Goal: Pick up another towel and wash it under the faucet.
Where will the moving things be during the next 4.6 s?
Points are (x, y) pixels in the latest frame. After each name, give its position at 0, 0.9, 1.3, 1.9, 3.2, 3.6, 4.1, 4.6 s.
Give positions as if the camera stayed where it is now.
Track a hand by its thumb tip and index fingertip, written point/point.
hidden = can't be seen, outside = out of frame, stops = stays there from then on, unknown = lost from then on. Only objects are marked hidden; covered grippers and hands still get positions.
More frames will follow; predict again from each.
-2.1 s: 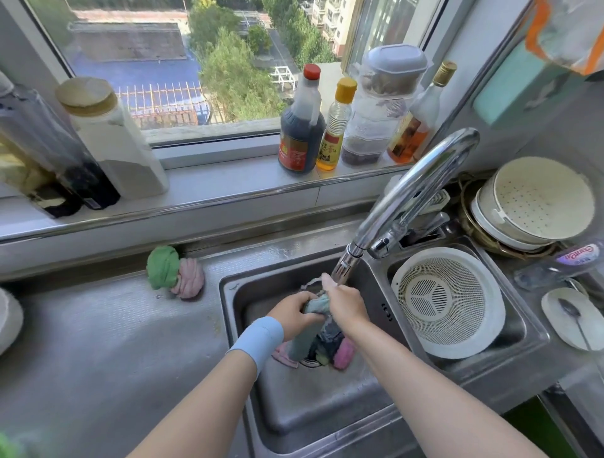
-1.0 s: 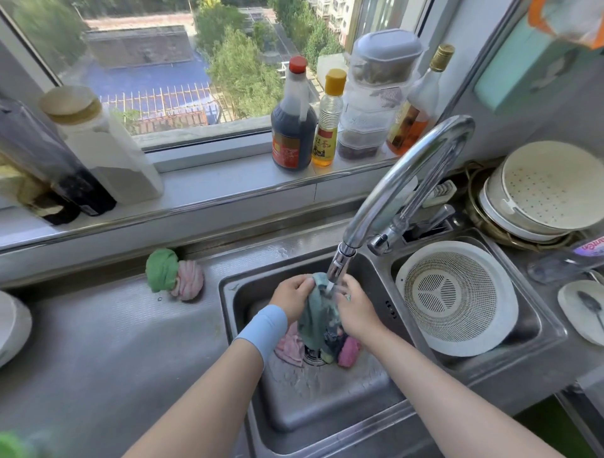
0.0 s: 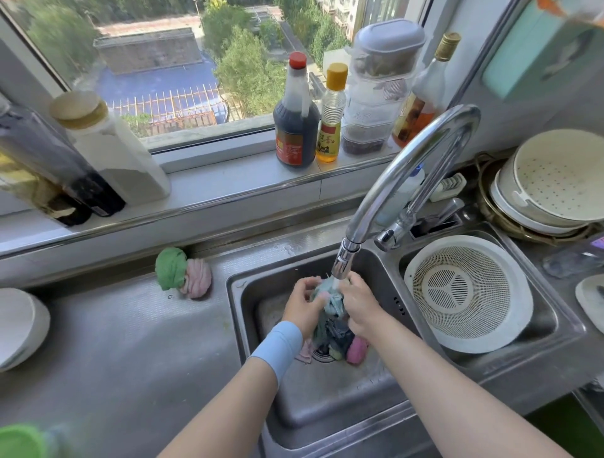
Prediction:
gray-green towel: (327, 304) (326, 310) (335, 293) (332, 292) (327, 285) (310, 319) (299, 303) (295, 319)
left hand: (325, 294)/(322, 281) (333, 294)/(330, 299) (331, 301)/(335, 280) (337, 294)/(336, 290) (313, 314)/(316, 301) (311, 311)/(319, 286) (317, 335)/(301, 274) (302, 300)/(330, 295)
right hand: (333, 287)/(328, 275) (336, 286)/(338, 294) (339, 287)/(340, 285) (331, 307)/(342, 284) (360, 292)/(363, 274) (313, 322)/(316, 280) (307, 298)/(298, 280) (310, 302)/(317, 289)

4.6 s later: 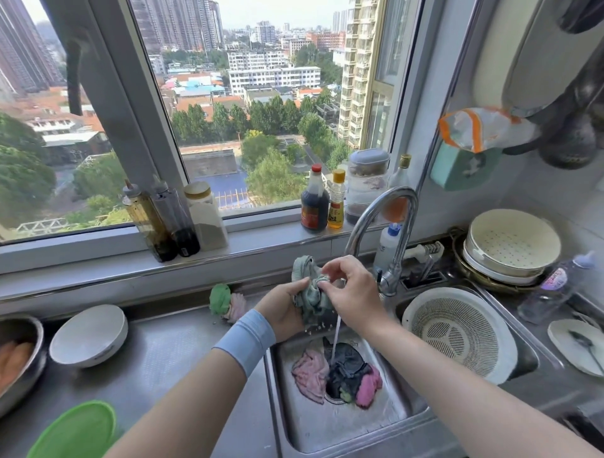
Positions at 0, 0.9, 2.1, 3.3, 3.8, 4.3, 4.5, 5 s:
gray-green towel: (311, 294) (316, 301) (315, 314) (310, 312) (312, 316) (276, 327) (251, 323) (219, 334)
left hand: (316, 282)/(333, 285) (316, 298)/(315, 299) (323, 319)/(321, 310) (308, 309)/(306, 314) (313, 308)/(321, 293) (271, 328)/(270, 312) (239, 321)/(240, 309) (273, 322)/(276, 315)
right hand: (320, 283)/(324, 271) (328, 286)/(315, 259) (332, 303)/(309, 259) (327, 301)/(324, 302) (325, 328)/(328, 328) (290, 325)/(290, 310) (256, 320)/(257, 308) (307, 354)/(301, 354)

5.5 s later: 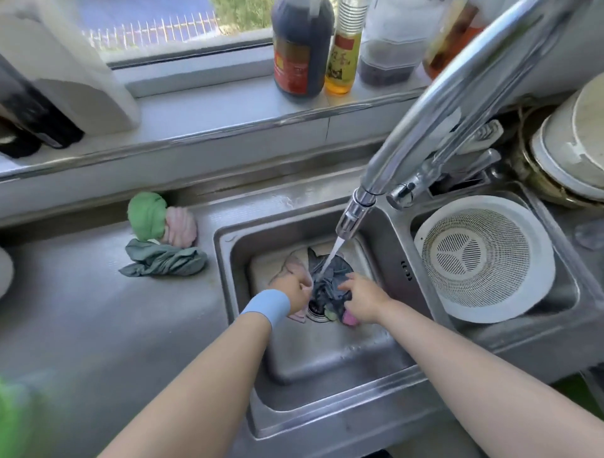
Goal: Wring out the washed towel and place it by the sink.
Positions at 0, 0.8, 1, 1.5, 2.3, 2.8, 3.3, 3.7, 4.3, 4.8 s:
dark charcoal towel: (329, 284) (328, 298) (333, 285) (342, 270) (331, 282) (339, 269) (333, 262) stops
left hand: (308, 291)/(310, 284) (325, 286)/(319, 283) (325, 279)/(315, 278) (314, 238)/(316, 235) (325, 246)/(317, 252) (329, 238)/(333, 245) (329, 251)/(331, 251) (324, 257)/(331, 259) (325, 247)/(325, 257) (338, 254)/(342, 257)
right hand: (352, 303)/(339, 290) (330, 280)/(326, 264) (330, 274)/(330, 268) (342, 242)/(349, 250) (348, 243)/(341, 241) (352, 255)/(341, 266) (336, 253)/(344, 261) (339, 248)/(336, 242) (343, 256)/(337, 248) (339, 254)/(337, 233)

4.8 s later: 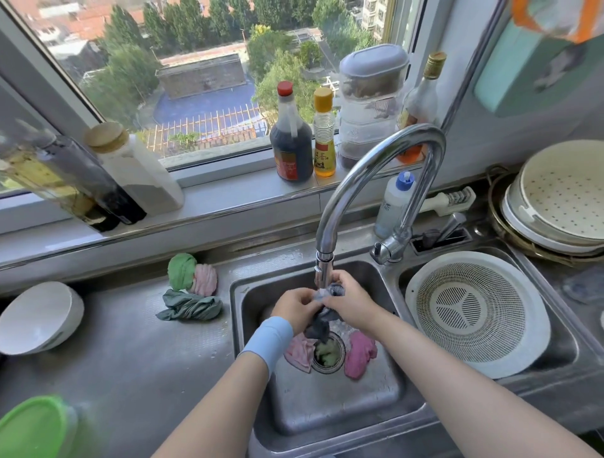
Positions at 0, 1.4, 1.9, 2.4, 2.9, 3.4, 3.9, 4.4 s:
dark charcoal towel: (324, 313) (323, 321) (318, 325) (321, 311) (315, 335) (328, 303) (325, 316) (321, 312)
left hand: (323, 302)/(326, 304) (318, 314)/(336, 298) (316, 288)/(320, 290) (315, 305)/(306, 303) (309, 321)/(315, 309) (326, 294)/(321, 297) (323, 290)/(311, 292) (320, 306)/(323, 294)
right hand: (323, 302)/(322, 284) (318, 282)/(321, 296) (315, 290)/(317, 301) (323, 303)/(316, 298) (302, 293)/(309, 303) (329, 282)/(323, 277) (318, 301)/(325, 299) (311, 286)/(317, 302)

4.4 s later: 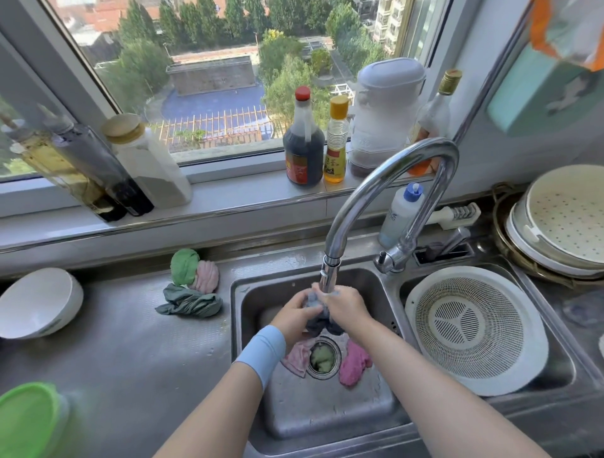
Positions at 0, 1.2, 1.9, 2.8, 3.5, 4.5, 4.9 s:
dark charcoal towel: (322, 317) (317, 323) (322, 323) (320, 308) (308, 321) (319, 315) (319, 326)
left hand: (322, 311)/(325, 299) (306, 311)/(319, 295) (309, 303)/(319, 295) (307, 288)/(316, 291) (311, 302)/(319, 301) (310, 319)/(320, 299) (328, 318)/(308, 320)
right hand: (314, 290)/(318, 307) (315, 307)/(325, 314) (330, 297)/(321, 295) (340, 320)/(329, 306) (305, 298)/(309, 323) (328, 305)/(330, 296) (311, 297)/(325, 297)

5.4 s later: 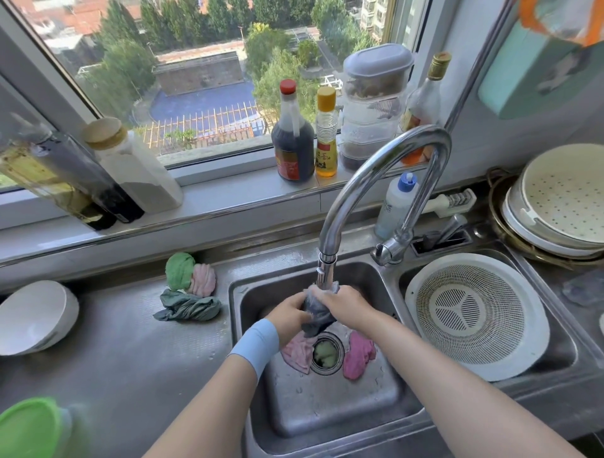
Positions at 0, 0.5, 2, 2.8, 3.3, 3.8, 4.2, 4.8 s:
dark charcoal towel: (318, 311) (318, 310) (314, 304) (288, 325) (271, 297) (262, 296) (238, 295) (243, 329)
left hand: (313, 322)/(325, 303) (317, 307)/(311, 306) (320, 332)/(316, 320) (275, 317)/(280, 309) (280, 321)/(271, 314) (256, 290)/(274, 278) (247, 277)/(271, 293) (263, 348)/(276, 342)
right hand: (310, 286)/(317, 304) (345, 303)/(337, 291) (334, 304)/(337, 281) (296, 337)/(297, 315) (285, 299)/(285, 272) (237, 340)/(276, 287) (247, 318)/(257, 307) (285, 313)/(217, 268)

